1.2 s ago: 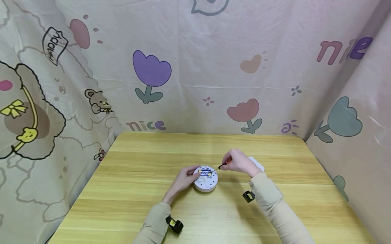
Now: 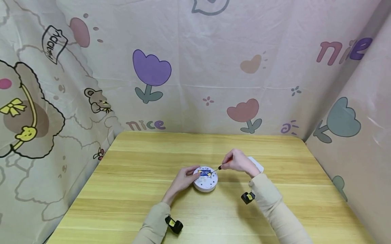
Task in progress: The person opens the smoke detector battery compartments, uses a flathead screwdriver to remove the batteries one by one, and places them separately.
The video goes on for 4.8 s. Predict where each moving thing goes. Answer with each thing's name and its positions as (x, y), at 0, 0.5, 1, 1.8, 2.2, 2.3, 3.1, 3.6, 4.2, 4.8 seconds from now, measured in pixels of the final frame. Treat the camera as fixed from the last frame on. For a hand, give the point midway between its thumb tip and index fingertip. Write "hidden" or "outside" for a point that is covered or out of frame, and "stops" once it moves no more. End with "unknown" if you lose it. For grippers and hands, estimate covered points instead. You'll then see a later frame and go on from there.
orange and black screwdriver: (224, 165) (228, 167) (231, 168) (233, 170) (234, 170) stops
right hand: (219, 169) (224, 169) (227, 170) (229, 172) (230, 173) stops

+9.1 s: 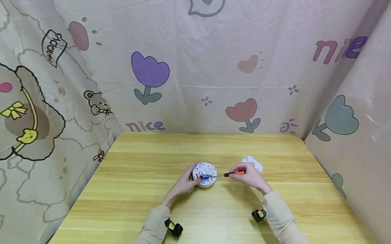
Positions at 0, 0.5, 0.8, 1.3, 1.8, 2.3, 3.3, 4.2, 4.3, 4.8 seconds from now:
orange and black screwdriver: (230, 174) (228, 173) (225, 174) (222, 174) (224, 174) (223, 174) (229, 172) (233, 174) stops
right hand: (227, 177) (224, 177) (222, 178) (218, 177) (222, 176) (221, 177) (226, 175) (229, 177) stops

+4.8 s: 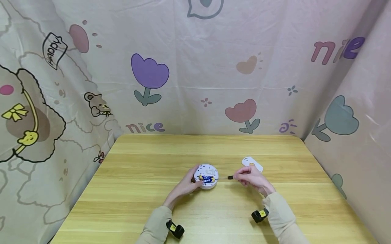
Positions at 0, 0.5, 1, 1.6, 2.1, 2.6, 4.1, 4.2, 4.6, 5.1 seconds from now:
right hand: (230, 179) (232, 180) (234, 181) (237, 177) (238, 175) (233, 177) stops

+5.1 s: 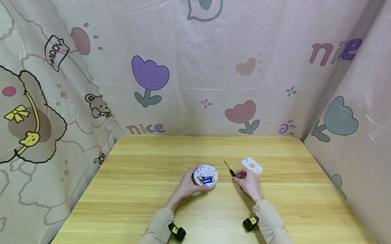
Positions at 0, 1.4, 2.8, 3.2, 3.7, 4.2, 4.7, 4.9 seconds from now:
blue and yellow battery: (208, 180) (208, 180) (209, 181) (209, 181) (210, 180) (212, 179) (215, 175) (217, 175)
right hand: (232, 178) (210, 182) (209, 183) (209, 182) (210, 181) (212, 179) (216, 176) (218, 176)

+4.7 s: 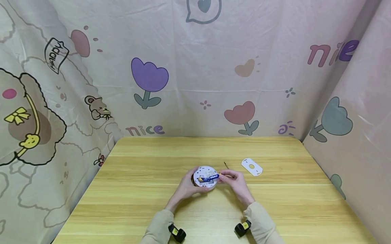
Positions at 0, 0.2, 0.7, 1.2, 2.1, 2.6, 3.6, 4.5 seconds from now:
blue and yellow battery: (215, 176) (217, 176) (220, 173) (225, 170) (235, 171) (237, 173) stops
right hand: (216, 177) (218, 177) (220, 175) (225, 174) (234, 174) stops

